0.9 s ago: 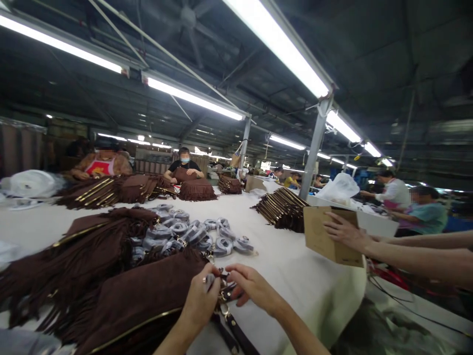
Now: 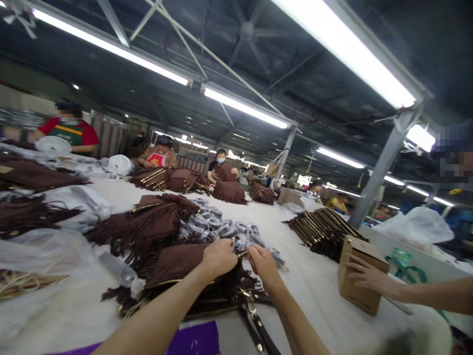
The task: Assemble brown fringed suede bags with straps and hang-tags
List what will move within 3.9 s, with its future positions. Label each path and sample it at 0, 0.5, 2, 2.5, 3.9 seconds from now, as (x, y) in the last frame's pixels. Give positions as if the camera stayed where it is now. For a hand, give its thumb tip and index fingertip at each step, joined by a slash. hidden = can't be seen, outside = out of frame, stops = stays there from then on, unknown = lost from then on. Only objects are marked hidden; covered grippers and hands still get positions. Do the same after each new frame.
brown fringed suede bag: (185, 266) (203, 257) (193, 253) (189, 260) (79, 127)
left hand: (229, 254)/(232, 255) (171, 264)/(172, 266) (172, 259)/(170, 260) (157, 271)/(163, 268) (123, 171)/(123, 172)
right hand: (248, 248)/(250, 261) (265, 254)/(266, 267) (218, 249)/(214, 251) (218, 252)/(214, 254) unknown

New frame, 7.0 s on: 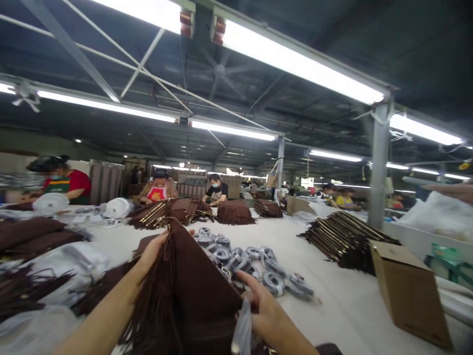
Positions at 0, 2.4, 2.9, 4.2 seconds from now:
brown fringed suede bag: (192, 291) (208, 338) (207, 331) (213, 326)
left hand: (178, 232)/(185, 229) outside outside outside
right hand: (237, 312)/(234, 270) outside (228, 354)/outside outside

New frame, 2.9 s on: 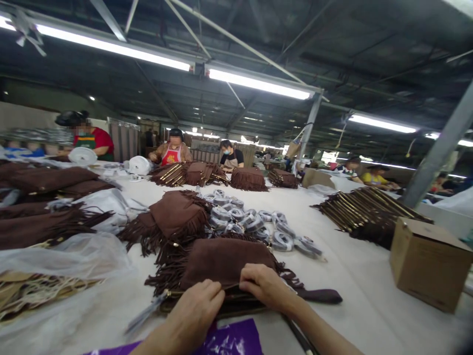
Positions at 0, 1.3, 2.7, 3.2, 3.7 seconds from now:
left hand: (211, 306)/(223, 305) (19, 347)/(46, 335) unknown
right hand: (243, 284)/(246, 292) (152, 329)/(144, 343) unknown

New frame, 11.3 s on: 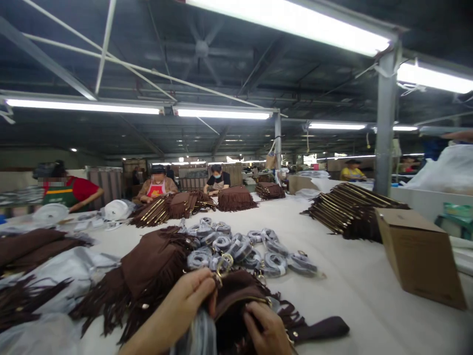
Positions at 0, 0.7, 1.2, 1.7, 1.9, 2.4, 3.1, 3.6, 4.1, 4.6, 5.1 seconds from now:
brown fringed suede bag: (236, 304) (206, 311) (203, 308) (203, 307) (201, 309) (206, 305) (201, 313) (197, 315) stops
coiled strap in plastic wrap: (198, 331) outside outside outside outside outside outside outside stops
left hand: (218, 280)/(214, 309) (229, 299)/(236, 299) (235, 307)/(241, 298) (240, 302)/(244, 315) (230, 288)/(231, 296) (251, 307)/(252, 315) (245, 316)/(246, 315) (245, 319)/(247, 319) (246, 319)/(247, 320) (245, 319)/(245, 319) (245, 317)/(246, 316)
right hand: (246, 311)/(244, 322) (243, 315)/(246, 333) (245, 318)/(246, 334) (246, 316)/(245, 332) (252, 314)/(247, 308) (261, 310)/(259, 303) (256, 314)/(258, 318) (255, 316)/(256, 325) stops

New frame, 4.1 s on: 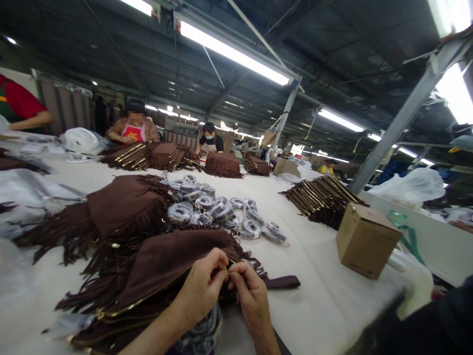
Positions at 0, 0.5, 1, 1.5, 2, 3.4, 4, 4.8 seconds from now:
brown fringed suede bag: (174, 266) (174, 266) (175, 265) (176, 265) (176, 265) (174, 265) (188, 266) (189, 267)
coiled strap in plastic wrap: (205, 329) (205, 328) (204, 328) (204, 329) (204, 329) (202, 330) (192, 321) hidden
left hand: (224, 272)/(226, 274) (223, 272)/(224, 273) (223, 270)/(224, 270) (224, 270)/(224, 271) (223, 270)/(224, 271) (221, 272)/(222, 275) (179, 283)/(199, 269) (179, 262)/(183, 272)
right hand: (232, 271)/(230, 279) (231, 272)/(228, 280) (232, 270)/(230, 278) (232, 270)/(230, 278) (231, 270)/(229, 277) (229, 273)/(226, 281) outside/(196, 329) unknown

